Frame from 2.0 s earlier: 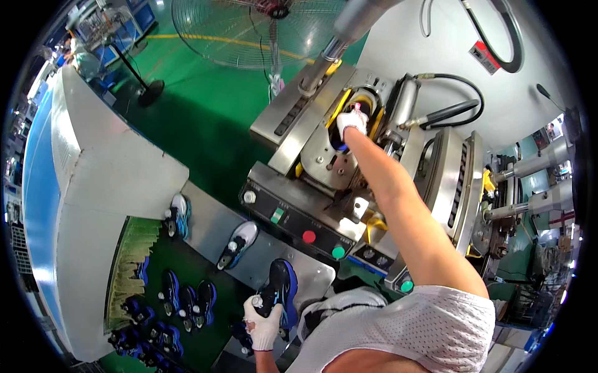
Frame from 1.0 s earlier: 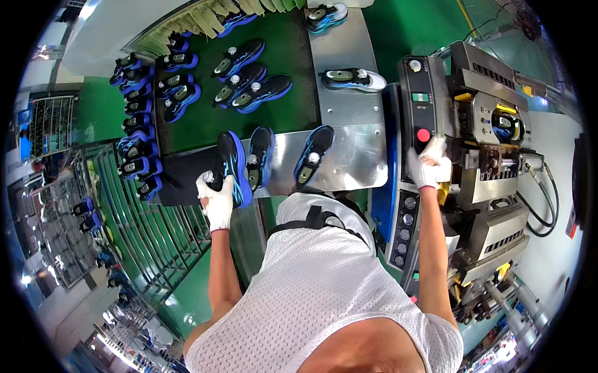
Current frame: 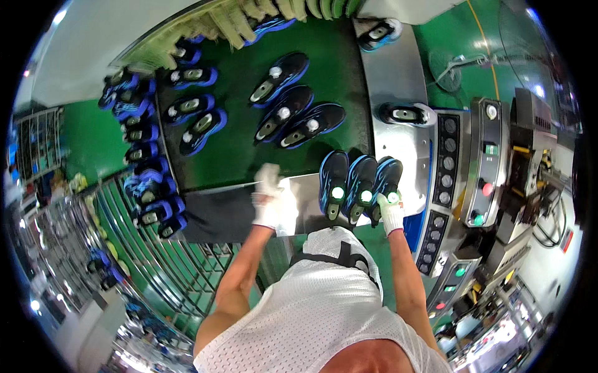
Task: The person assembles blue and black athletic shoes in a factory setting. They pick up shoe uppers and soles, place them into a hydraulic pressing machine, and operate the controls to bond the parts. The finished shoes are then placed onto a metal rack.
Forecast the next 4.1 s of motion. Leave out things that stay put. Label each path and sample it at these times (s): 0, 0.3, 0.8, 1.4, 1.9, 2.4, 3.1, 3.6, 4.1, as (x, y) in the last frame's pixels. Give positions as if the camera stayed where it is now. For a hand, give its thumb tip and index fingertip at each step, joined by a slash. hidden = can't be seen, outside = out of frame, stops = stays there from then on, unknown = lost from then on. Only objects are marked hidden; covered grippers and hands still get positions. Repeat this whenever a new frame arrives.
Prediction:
black and blue athletic shoe: (385, 186) (382, 190) (409, 201) hidden hidden hidden hidden hidden hidden
black and blue athletic shoe: (203, 131) (206, 129) (266, 151) (469, 316) (462, 318) (467, 313) (457, 320) (441, 323) (496, 283)
black and blue athletic shoe: hidden hidden hidden hidden hidden (498, 290) (498, 290) (494, 264) (481, 277)
left hand: (291, 185)/(272, 170) (195, 125)/(181, 130) (242, 150)/(235, 142) (477, 308)/(491, 314) (462, 296)/(472, 292) (460, 290)/(471, 288) (489, 275)/(499, 261) (490, 258)/(492, 247) (468, 274)/(473, 252)
right hand: (380, 193)/(387, 191) (373, 201)/(381, 201) (377, 222)/(397, 196) (455, 305)/(459, 291) (448, 317)/(447, 312) (452, 312)/(454, 304) (444, 318)/(446, 310) (429, 323)/(428, 317) (491, 278)/(488, 274)

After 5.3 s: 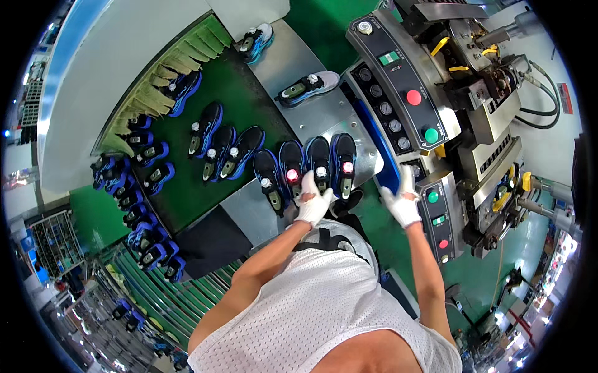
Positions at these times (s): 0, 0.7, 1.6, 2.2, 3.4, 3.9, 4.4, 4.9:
black and blue athletic shoe: hidden hidden hidden hidden (456, 49) (456, 49) (462, 42) (339, 82)
black and blue athletic shoe: (319, 164) (367, 187) (411, 358) hidden hidden hidden hidden hidden
black and blue athletic shoe: (343, 165) (389, 217) outside (407, 365) hidden hidden hidden hidden
black and blue athletic shoe: (243, 152) hidden hidden hidden (317, 150) (469, 167) (474, 161) (454, 55)
left hand: (329, 189)/(308, 169) (356, 202)/(355, 174) (400, 355)/(411, 354) (293, 124)/(287, 119) (295, 123)/(311, 90) (465, 63)/(462, 38) (465, 41)/(457, 19) (328, 94)/(309, 70)
right hand: (384, 189)/(404, 167) (380, 221)/(374, 226) (369, 371)/outside (389, 254)/(399, 244) (353, 164)/(335, 163) (468, 193)/(466, 182) (472, 180)/(467, 176) (457, 48)/(458, 50)

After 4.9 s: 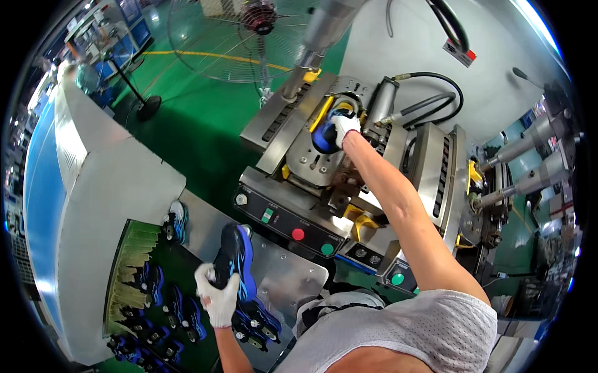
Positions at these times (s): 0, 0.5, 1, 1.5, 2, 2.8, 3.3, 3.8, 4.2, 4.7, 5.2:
black and blue athletic shoe: (235, 264) (224, 352) (243, 342) stops
black and blue athletic shoe: hidden hidden hidden hidden hidden (488, 223) (488, 223) (488, 223) (463, 209) (478, 217) (328, 302)
black and blue athletic shoe: (334, 129) (340, 119) (320, 147) hidden hidden hidden hidden hidden hidden hidden hidden
black and blue athletic shoe: (173, 356) (173, 356) (173, 356) (172, 356) (174, 351) (435, 328) (470, 306) (475, 308) (472, 310) (485, 275) (444, 196)
left hand: (234, 277)/(211, 266) (228, 353)/(212, 359) (252, 338)/(243, 343) (179, 357)/(176, 366) (171, 354)/(169, 355) (414, 301)/(425, 286) (454, 253)/(455, 231) (458, 214)/(450, 194) (447, 202)/(439, 186) (453, 208)/(444, 200) (316, 312)/(299, 296)
right hand: (332, 119)/(336, 117) (326, 113)/(329, 111) (310, 219)/(312, 187) (335, 267)/(332, 242) (283, 335)/(288, 311) (414, 335)/(412, 311) (445, 318)/(438, 319) (446, 319)/(436, 330) (439, 328)/(439, 321) (458, 290)/(458, 284) (437, 190)/(442, 195)

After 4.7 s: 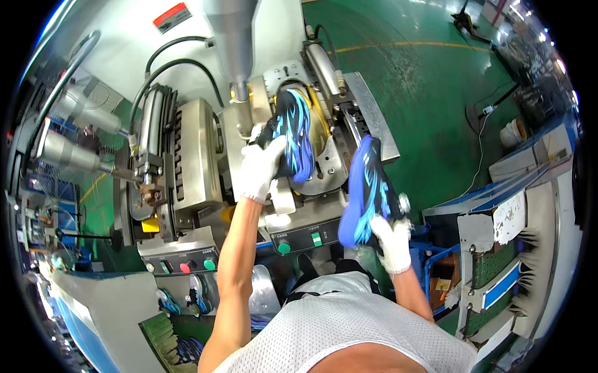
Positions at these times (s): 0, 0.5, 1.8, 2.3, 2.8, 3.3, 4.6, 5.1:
black and blue athletic shoe: hidden hidden (248, 320) (312, 297) (498, 260) (505, 257) hidden hidden
black and blue athletic shoe: (292, 135) (255, 300) (253, 307) (341, 299) (493, 308) (516, 297) hidden hidden
black and blue athletic shoe: (370, 193) (301, 122) hidden (278, 119) hidden hidden hidden hidden
black and blue athletic shoe: (232, 356) (232, 356) (232, 356) hidden hidden hidden (205, 355) (216, 299)
left hand: (283, 141)/(275, 140) (259, 311)/(243, 303) (263, 320)/(253, 323) (317, 314)/(304, 294) (483, 275)/(492, 249) (457, 283)/(461, 272) (213, 357)/(198, 351) (188, 309)/(171, 296)
right hand: (373, 218)/(374, 207) (298, 119)/(313, 116) (267, 311)/(270, 293) (343, 307)/(346, 300) (482, 313)/(484, 321) (504, 281)/(515, 280) (249, 320)/(247, 308) (238, 288)/(230, 277)

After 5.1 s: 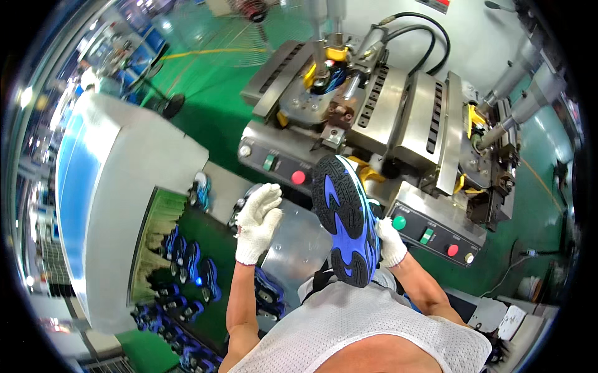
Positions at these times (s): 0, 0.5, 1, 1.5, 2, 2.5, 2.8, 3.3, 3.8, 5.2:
black and blue athletic shoe: (329, 78) (329, 78) (329, 86) (264, 170) (267, 272) (269, 262) (269, 269) (269, 269) (269, 269) hidden
black and blue athletic shoe: (346, 220) (411, 176) (397, 192) (310, 88) (334, 95) (341, 78) (308, 97) hidden hidden hidden
black and blue athletic shoe: (189, 308) (189, 308) (189, 308) (189, 308) (189, 308) (189, 308) (189, 308) (198, 313) (179, 298) (481, 261)
left hand: (279, 211)/(271, 185) (320, 104)/(318, 90) (332, 82)/(320, 65) (266, 183)/(248, 164) (270, 279)/(250, 277) (284, 264)/(266, 265) (254, 274)/(238, 273) (191, 312)/(189, 315) (179, 300)/(175, 301) (459, 153)/(451, 143)
right hand: (371, 224)/(356, 211) (421, 213)/(394, 186) (399, 224)/(399, 204) (324, 85)/(327, 82) (333, 87)/(337, 88) (324, 72)/(330, 70) (323, 183)/(317, 155) (354, 225)/(355, 197) (285, 274)/(291, 249) (468, 282)/(463, 269)

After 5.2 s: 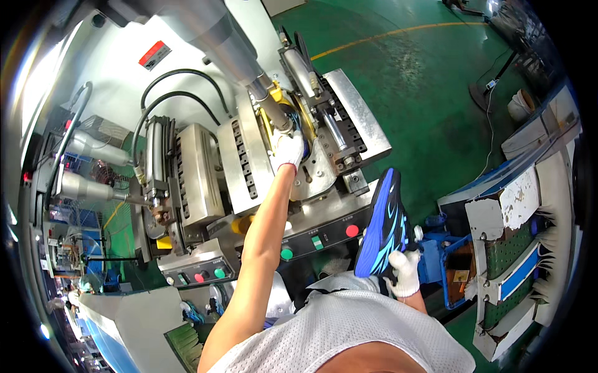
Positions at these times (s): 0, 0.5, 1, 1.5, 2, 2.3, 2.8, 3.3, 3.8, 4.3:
black and blue athletic shoe: hidden hidden hidden hidden (263, 331) (263, 325) (307, 299) (500, 263) (517, 241) hidden
black and blue athletic shoe: (291, 126) (289, 134) (268, 294) (275, 311) (275, 313) (273, 308) (331, 296) (504, 304) (526, 282) hidden
black and blue athletic shoe: (385, 225) (361, 205) (292, 127) (268, 147) (268, 147) (268, 147) (268, 147) hidden hidden hidden
left hand: (297, 133)/(286, 130) (284, 138)/(276, 141) (269, 315)/(255, 306) (289, 309)/(281, 319) (283, 326)/(272, 334) (282, 321)/(271, 328) (309, 313)/(289, 297) (484, 277)/(487, 244) (490, 266)/(490, 248) (228, 345)/(230, 346)
right hand: (391, 254)/(384, 237) (369, 234)/(372, 225) (289, 129)/(298, 122) (268, 183)/(272, 155) (297, 300)/(278, 283) (283, 317)/(284, 298) (328, 309)/(344, 303) (493, 310)/(495, 315) (528, 272)/(537, 274) (365, 270)/(361, 256)

